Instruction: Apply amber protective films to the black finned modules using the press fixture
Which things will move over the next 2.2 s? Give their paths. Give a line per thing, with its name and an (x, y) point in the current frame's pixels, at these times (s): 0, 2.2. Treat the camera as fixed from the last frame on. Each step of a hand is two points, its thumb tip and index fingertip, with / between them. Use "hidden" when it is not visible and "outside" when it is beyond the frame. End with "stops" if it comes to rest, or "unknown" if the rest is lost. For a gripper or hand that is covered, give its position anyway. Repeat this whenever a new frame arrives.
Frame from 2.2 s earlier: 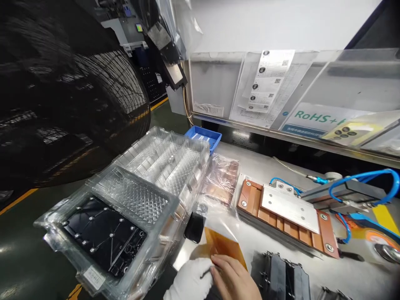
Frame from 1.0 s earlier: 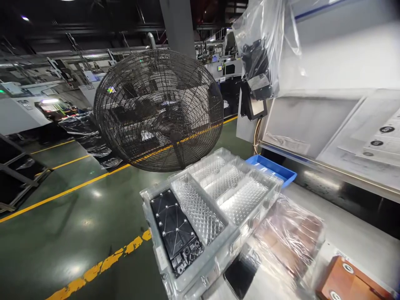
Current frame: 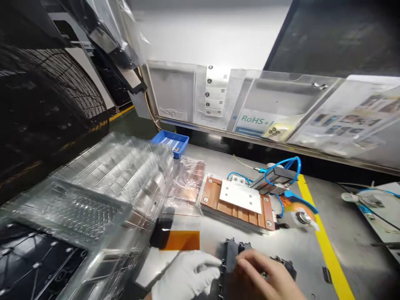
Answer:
left hand: (215, 272)/(219, 271) (221, 190)/(218, 191)

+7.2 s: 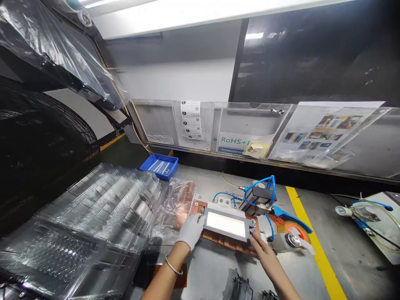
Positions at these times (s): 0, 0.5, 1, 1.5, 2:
black finned module: (226, 225) (224, 274) (228, 294) (227, 297) outside
left hand: (204, 217)/(205, 221) (183, 251)/(189, 248) (176, 253)/(179, 260) outside (196, 291)/(208, 286)

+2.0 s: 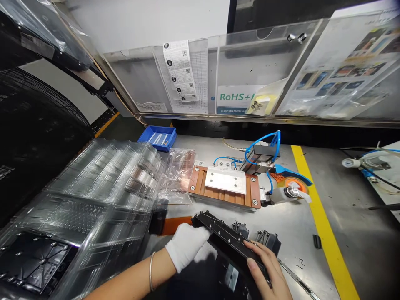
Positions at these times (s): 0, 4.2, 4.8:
amber protective film: (176, 225) (155, 241) (160, 248)
black finned module: (231, 244) (60, 221) (60, 221)
right hand: (251, 257)/(244, 244) (180, 216)/(187, 219) (204, 228)/(207, 213)

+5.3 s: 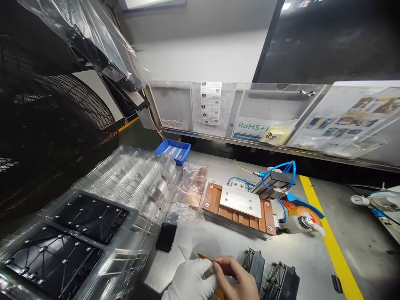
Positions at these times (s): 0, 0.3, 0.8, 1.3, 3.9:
amber protective film: (211, 268) (214, 268) (238, 264) (306, 257) (241, 202)
clear film backing sheet: hidden (196, 252) (217, 252) (251, 240) (251, 240)
left hand: (219, 271)/(219, 281) (225, 279)/(224, 293) (219, 270)/(219, 285) (191, 249)/(191, 256) (222, 193)/(221, 196)
right hand: (215, 264)/(212, 264) (222, 264)/(218, 267) (254, 252)/(250, 248) (319, 252)/(313, 251) (283, 223)/(283, 226)

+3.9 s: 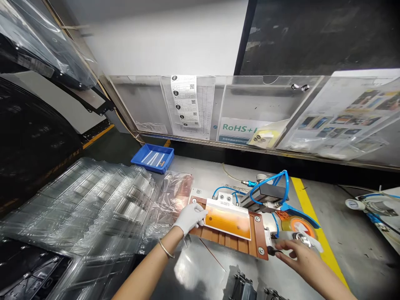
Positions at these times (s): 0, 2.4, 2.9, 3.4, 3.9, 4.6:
black finned module: (241, 288) (227, 221) (228, 220) (226, 218) (228, 285) (234, 297)
left hand: (206, 211)/(205, 214) (231, 248)/(232, 236) (230, 239)/(226, 215) (206, 218)/(203, 215) (185, 258)/(189, 253) (196, 279)/(203, 277)
right hand: (276, 248)/(276, 249) (279, 278)/(273, 262) (278, 259)/(271, 251) (254, 235)/(250, 232) outside/(259, 290) outside

